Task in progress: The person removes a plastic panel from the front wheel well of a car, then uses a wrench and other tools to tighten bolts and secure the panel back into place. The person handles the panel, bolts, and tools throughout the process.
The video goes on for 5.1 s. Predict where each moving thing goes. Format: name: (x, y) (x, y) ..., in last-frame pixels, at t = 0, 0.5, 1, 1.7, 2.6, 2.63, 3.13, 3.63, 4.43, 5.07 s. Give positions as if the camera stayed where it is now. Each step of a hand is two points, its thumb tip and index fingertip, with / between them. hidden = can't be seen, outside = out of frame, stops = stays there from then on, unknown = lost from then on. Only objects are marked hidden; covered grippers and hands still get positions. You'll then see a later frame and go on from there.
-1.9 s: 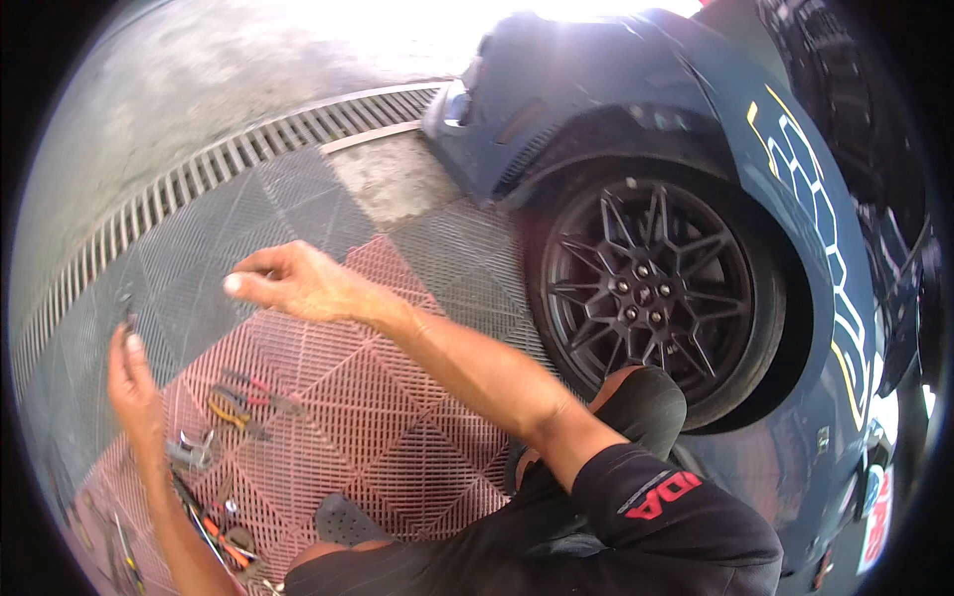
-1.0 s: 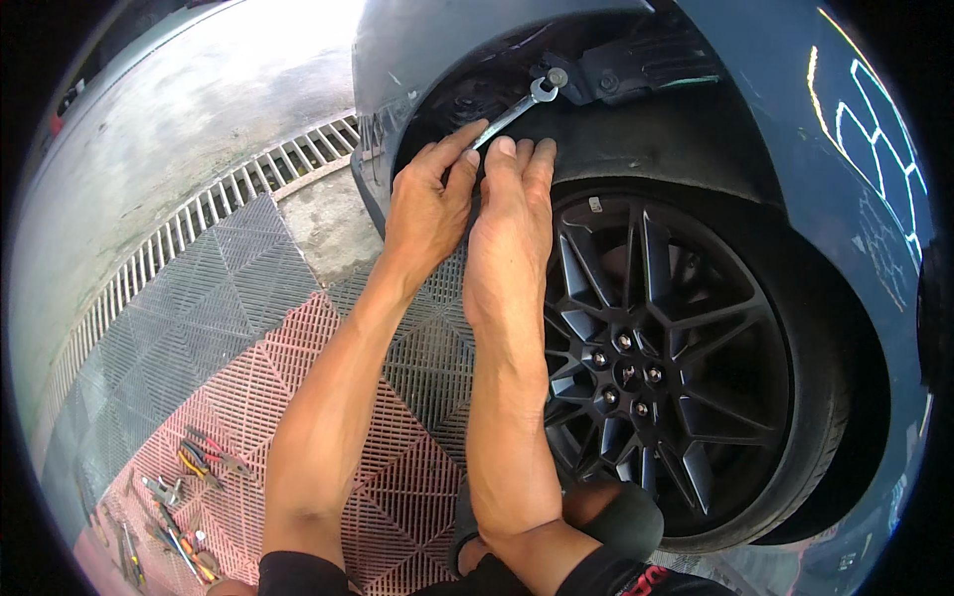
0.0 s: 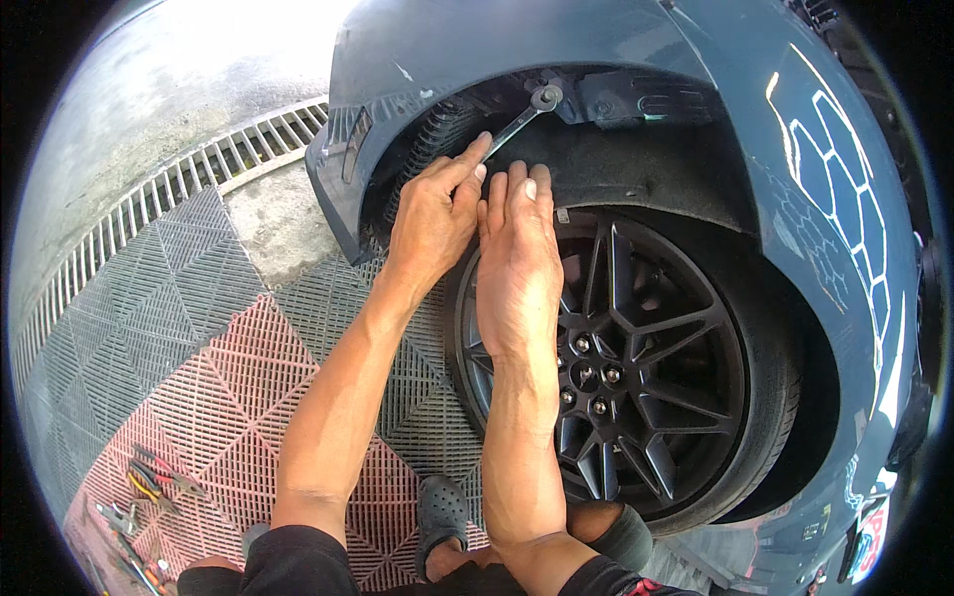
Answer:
silver combination wrench: (513, 128) (518, 133) (472, 204) (335, 222) (372, 230) (351, 241) hidden outside hidden hidden
left hand: (482, 172)/(483, 141) (494, 173)/(494, 141) (421, 235)/(421, 193) (266, 236)/(294, 198) (346, 281)/(341, 264) (324, 290)/(319, 273) unknown

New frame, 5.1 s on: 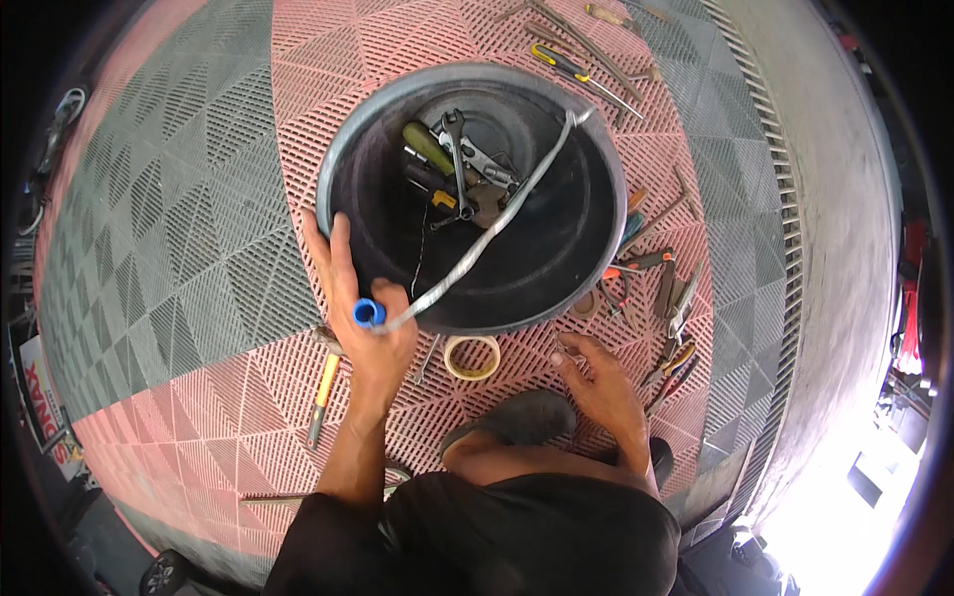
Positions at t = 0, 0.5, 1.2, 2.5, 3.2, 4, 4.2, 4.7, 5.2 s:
shiny silver combination wrench: (458, 164) (458, 164) (458, 164) hidden (779, 461) outside outside outside outside
black bucket with blue handle grip: (471, 198) (472, 174) (478, 176) (526, 206) (521, 150) stops
left hand: (378, 288)/(341, 215) (379, 253)/(346, 180) (376, 250)/(350, 170) (438, 281)/(399, 201) (673, 334)/(673, 266) outside outside outside outside
right hand: (558, 359)/(566, 338) (553, 377)/(563, 350) (530, 391)/(541, 355) (514, 197)/(538, 191) (793, 449)/(794, 426) outside outside outside outside

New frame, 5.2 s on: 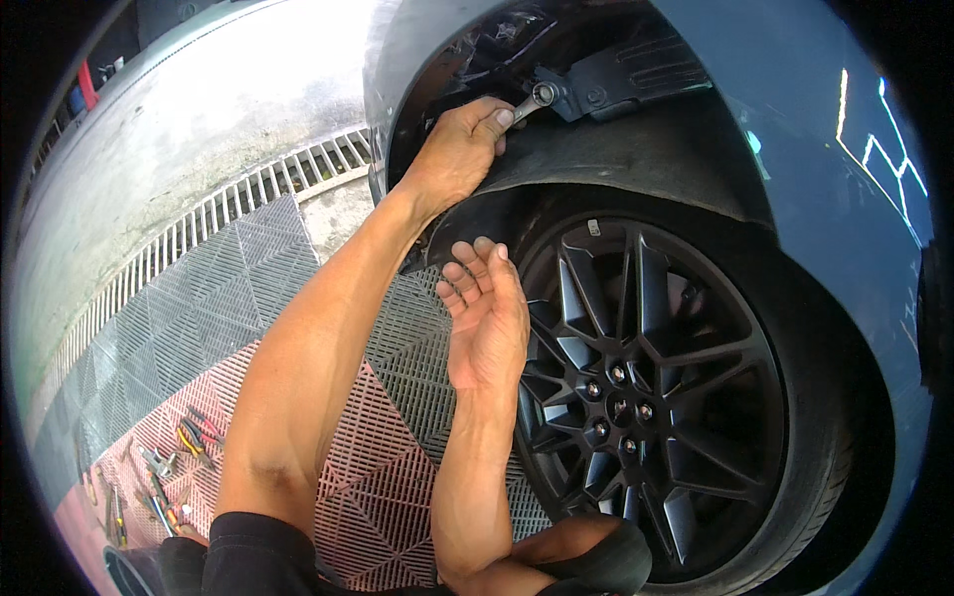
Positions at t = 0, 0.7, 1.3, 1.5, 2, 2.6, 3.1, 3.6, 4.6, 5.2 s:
shiny silver combination wrench: (516, 115) (414, 282) (248, 579) (259, 586) (252, 591) stops
black bucket with blue handle grip: (137, 572) (137, 572) (137, 572) (137, 572) (137, 572) (137, 572) (137, 572) (137, 572) (137, 572) (165, 583)
left hand: (508, 113)/(514, 123) (415, 290)/(417, 279) (272, 587)/(258, 575) (296, 592)/(275, 583) outside/(274, 591) outside outside outside (168, 588)/(158, 585) (208, 590)/(185, 580)
right hand: (502, 248)/(475, 242) (439, 257)/(423, 259) (234, 369)/(256, 356) (243, 438)/(251, 418) (256, 450)/(257, 431) (256, 436)/(262, 415) (255, 436)/(261, 418) stops

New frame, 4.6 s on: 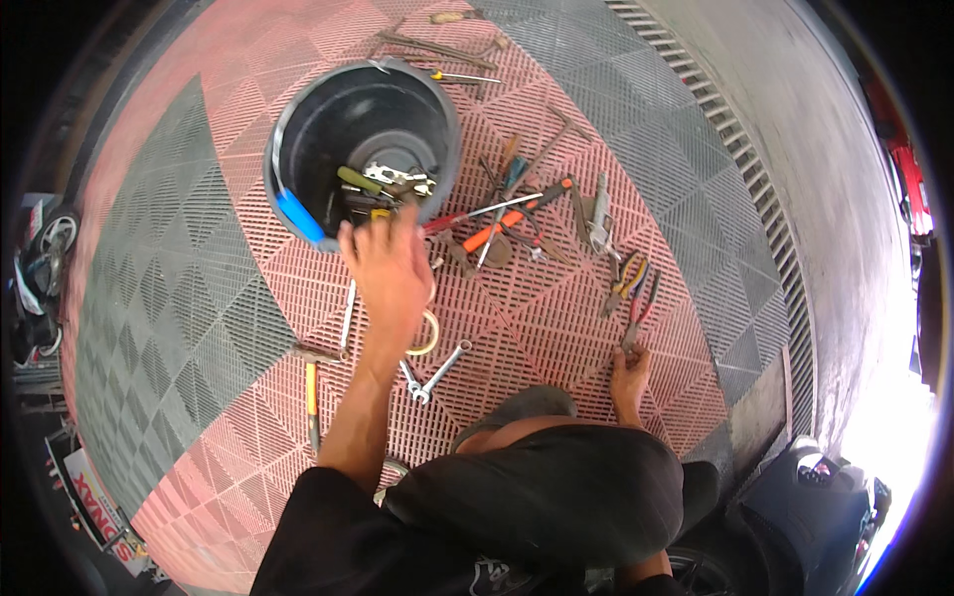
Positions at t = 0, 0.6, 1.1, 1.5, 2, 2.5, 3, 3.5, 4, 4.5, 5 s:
black bucket with blue handle grip: (362, 153) (396, 193) (405, 206) (407, 210) (402, 210) (383, 222) (358, 202) (346, 161) (371, 137) stops
left hand: (417, 234)/(410, 206) (437, 305)/(447, 270) (444, 322)/(455, 283) (442, 324)/(456, 287) (442, 320)/(452, 288) (421, 329)/(429, 298) (401, 307)/(405, 276) (405, 241)/(399, 207) (417, 181)/(409, 150) (499, 92)/(499, 79) (471, 79)/(471, 72)

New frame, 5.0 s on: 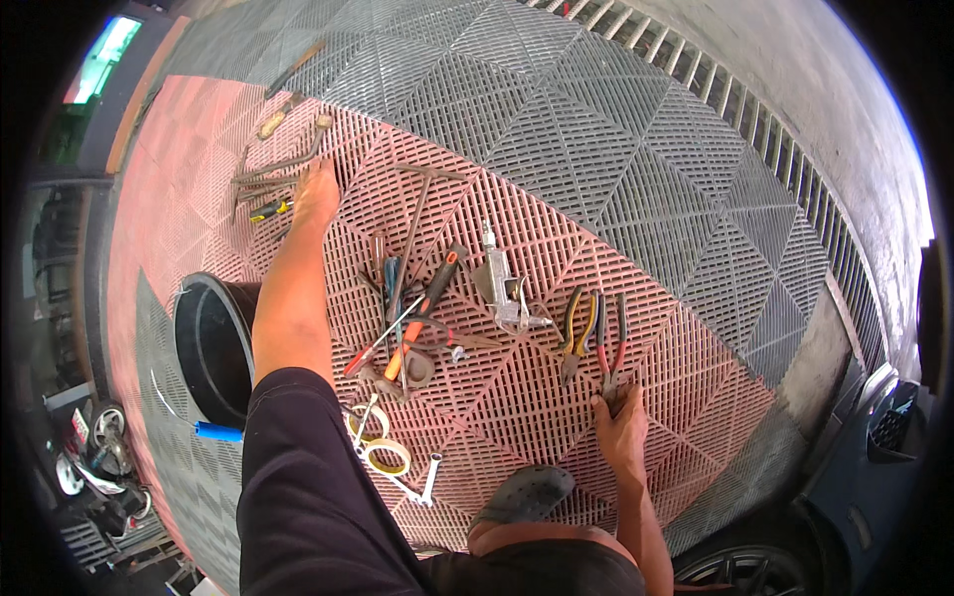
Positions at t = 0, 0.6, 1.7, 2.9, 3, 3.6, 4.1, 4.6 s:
long T-handle socket wrench: (271, 180) (228, 188) outside hidden hidden hidden (794, 588) (582, 444)
left hand: (323, 176)/(324, 164) (171, 165)/(161, 156) unknown
right hand: (597, 402)/(617, 400) (598, 396)/(618, 389) outside/(816, 592) unknown

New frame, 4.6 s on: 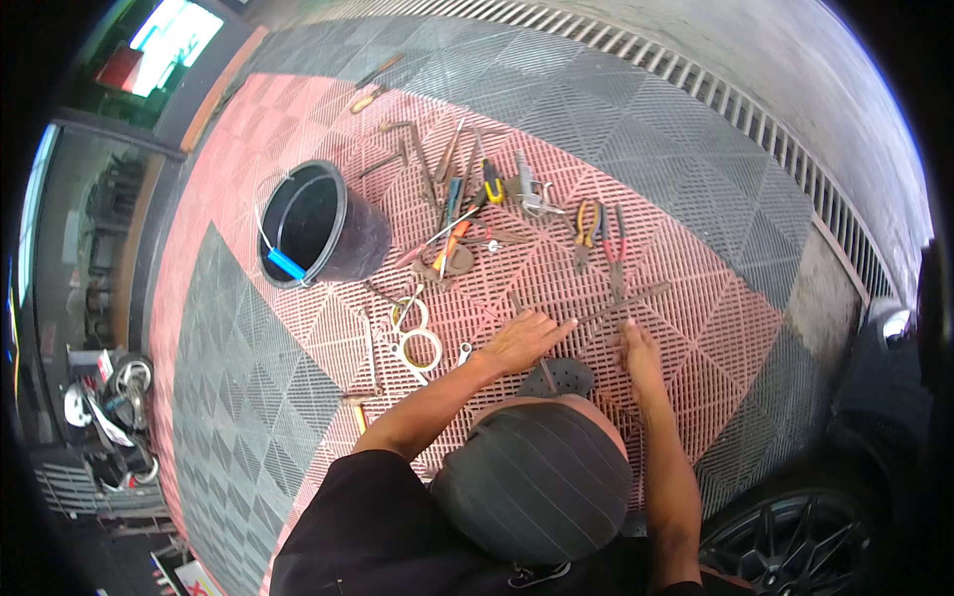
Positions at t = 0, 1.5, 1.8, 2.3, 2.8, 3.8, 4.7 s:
shorter T-handle socket wrench: (423, 164) (825, 264) (882, 414) hidden hidden hidden hidden
left hand: (546, 342)/(578, 320) (857, 301)/(861, 271) (890, 445)/(907, 366) unknown
right hand: (631, 322)/(617, 329) (729, 295)/(760, 233) (902, 412)/(901, 376) unknown

